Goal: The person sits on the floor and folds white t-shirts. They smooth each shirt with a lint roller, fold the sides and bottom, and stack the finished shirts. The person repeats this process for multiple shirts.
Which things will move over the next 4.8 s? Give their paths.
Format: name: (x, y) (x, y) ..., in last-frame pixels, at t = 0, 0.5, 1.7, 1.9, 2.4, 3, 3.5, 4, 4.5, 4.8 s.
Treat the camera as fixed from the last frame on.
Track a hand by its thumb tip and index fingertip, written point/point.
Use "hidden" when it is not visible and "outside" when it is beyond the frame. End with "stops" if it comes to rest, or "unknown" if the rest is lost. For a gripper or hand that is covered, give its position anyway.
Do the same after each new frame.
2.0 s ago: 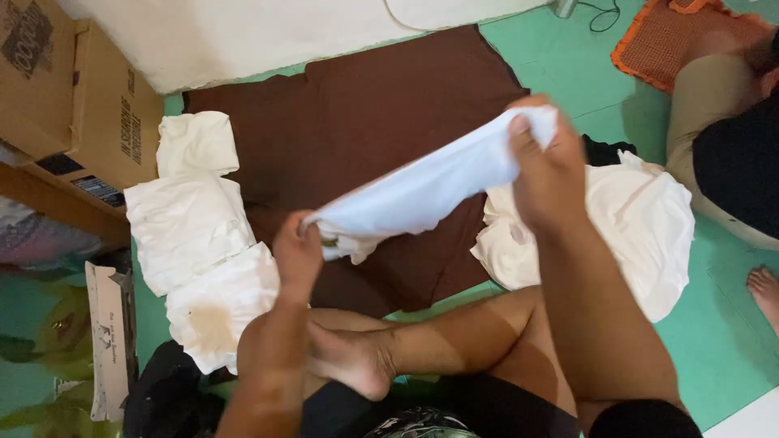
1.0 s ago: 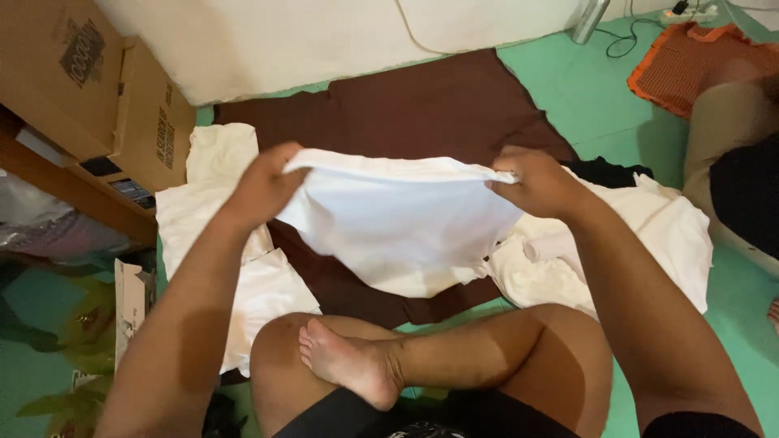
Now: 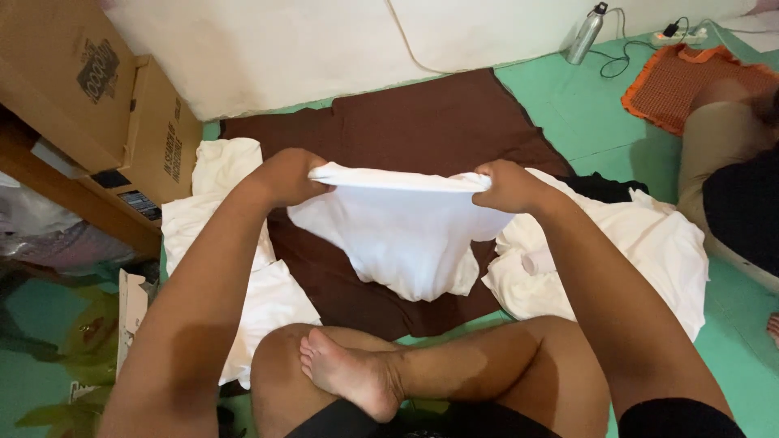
white t-shirt with a small dark patch: (402, 229) (404, 254) (403, 201) (403, 173) (396, 189) (392, 250) (394, 254) stops
left hand: (328, 191)/(331, 185) (348, 239)/(344, 232) (339, 170)/(341, 161) (331, 138)/(333, 125) (330, 218)/(333, 219) (327, 309)/(336, 305) (366, 307)/(340, 305) (348, 331)/(336, 316) (337, 200)/(312, 189) (331, 198)/(324, 196)
right hand: (470, 201)/(477, 193) (473, 239)/(477, 233) (473, 170)/(477, 163) (474, 135)/(480, 135) (474, 224)/(470, 210) (458, 319)/(447, 306) (444, 308)/(446, 309) (458, 312)/(448, 308) (447, 200)/(451, 179) (452, 192)/(457, 189)

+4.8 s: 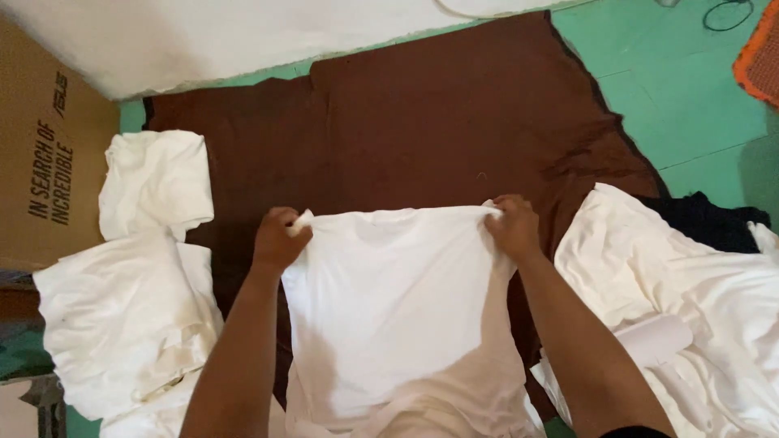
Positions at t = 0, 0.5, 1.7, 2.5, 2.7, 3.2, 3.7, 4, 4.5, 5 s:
white t-shirt with a small dark patch: (399, 316) (405, 299) (408, 273) (405, 273) (408, 273) (402, 292) (401, 295) (401, 288) stops
left hand: (310, 230)/(300, 224) (298, 202)/(290, 195) (293, 188)/(281, 176) (247, 182)/(230, 192) (300, 244)/(284, 230) outside/(308, 419) outside/(306, 422) (441, 415)/(457, 374) (453, 413)/(454, 388) (498, 386)/(457, 324)
right hand: (487, 218)/(496, 214) (515, 188)/(525, 187) (539, 165)/(549, 168) (558, 172)/(562, 163) (524, 218)/(530, 203) outside/(523, 435) outside (475, 362)/(460, 325) (581, 299)/(584, 296) (664, 383)/(693, 379)

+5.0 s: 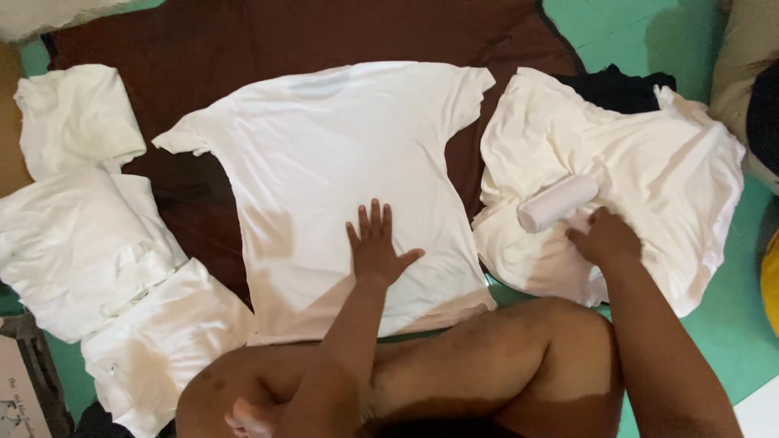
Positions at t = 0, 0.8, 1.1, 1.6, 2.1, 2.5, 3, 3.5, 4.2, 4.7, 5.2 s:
pale pink lint roller: (561, 204) (429, 185) (478, 160) (450, 191) (459, 153) (456, 176) (553, 164) stops
left hand: (424, 250)/(387, 208) (413, 244)/(382, 208) (413, 246)/(382, 209) (412, 246)/(383, 209) (413, 245)/(383, 208) (413, 245)/(383, 210) (409, 245)/(379, 204) (407, 242)/(378, 206) (406, 242)/(378, 207) (406, 243)/(380, 209) (475, 294)/(484, 288)
right hand: (567, 229)/(592, 223) (455, 188)/(448, 173) (506, 167)/(502, 153) (478, 193)/(470, 178) (487, 166)/(481, 144) (484, 181)/(474, 163) (590, 179)/(585, 153) (456, 109)/(459, 120) (487, 96)/(493, 82) (479, 108)/(491, 106) (455, 92)/(485, 93)

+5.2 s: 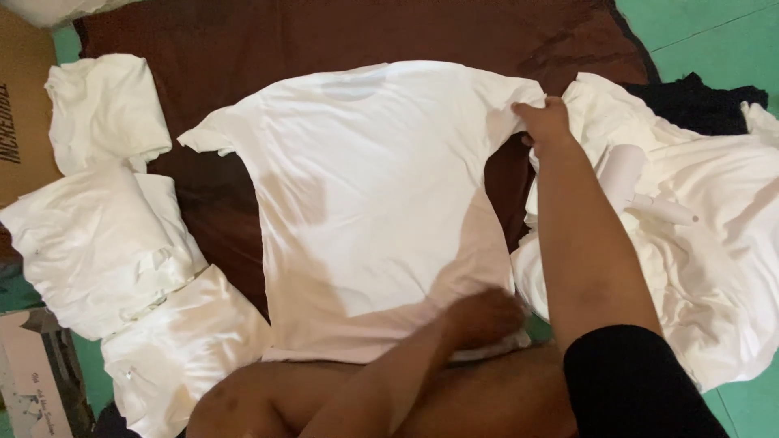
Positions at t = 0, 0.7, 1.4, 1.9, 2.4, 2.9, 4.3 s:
white t-shirt with a small dark patch: (377, 209) (356, 214) (353, 212) (356, 215) (366, 214) (361, 212) (380, 234)
left hand: (515, 327)/(525, 322) (477, 349)/(449, 357) (439, 328)/(421, 328) (430, 324)/(421, 315) (320, 329)/(300, 319) (323, 324)/(311, 327) (378, 384)/(369, 376)
right hand: (511, 102)/(544, 102) (429, 72)/(434, 66) (402, 111)/(424, 73) (361, 150)/(380, 116) (258, 193)/(255, 184) (232, 146)/(231, 145) (345, 134)/(347, 104)

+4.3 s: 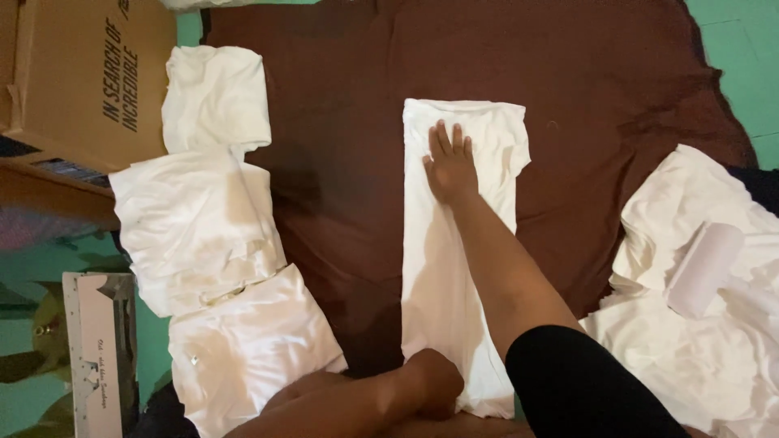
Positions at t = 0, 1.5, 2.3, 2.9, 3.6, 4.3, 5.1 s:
white t-shirt with a small dark patch: (456, 255) (487, 305) (467, 286) (466, 273) (469, 276) (477, 289) (472, 270)
left hand: (442, 407)/(438, 397) (453, 333)/(433, 312) (417, 393)/(405, 384) (419, 372)/(412, 369) (427, 399)/(408, 376) (457, 405)/(443, 356) (420, 364)/(416, 351)
right hand: (427, 153)/(434, 125) outside/(437, 431) (497, 390)/(510, 375) (497, 406)/(516, 388) (510, 411)/(521, 389) (483, 412)/(464, 378) (464, 406)/(454, 368)

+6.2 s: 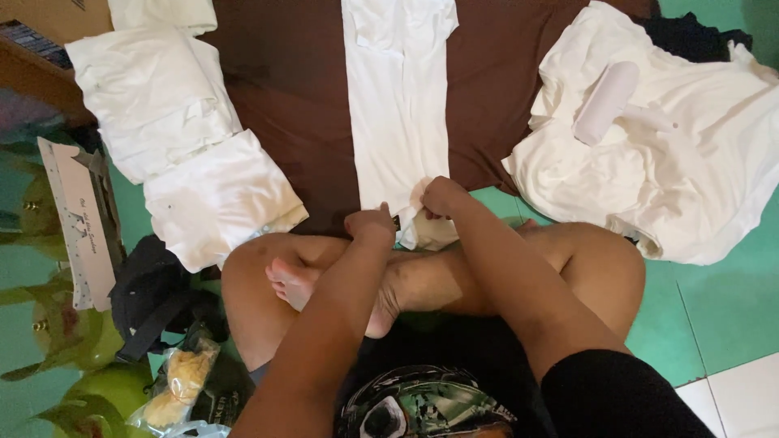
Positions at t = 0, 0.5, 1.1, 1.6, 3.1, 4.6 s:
left hand: (393, 214)/(376, 209) (381, 208)/(381, 210) (377, 215)/(378, 220) (375, 213)/(373, 216) (395, 197)/(394, 197) (398, 224)/(397, 215)
right hand: (424, 200)/(426, 209) (418, 194)/(425, 187) (407, 189)/(402, 188) (403, 200)/(402, 199) (404, 197)/(412, 197) (430, 203)/(430, 193)

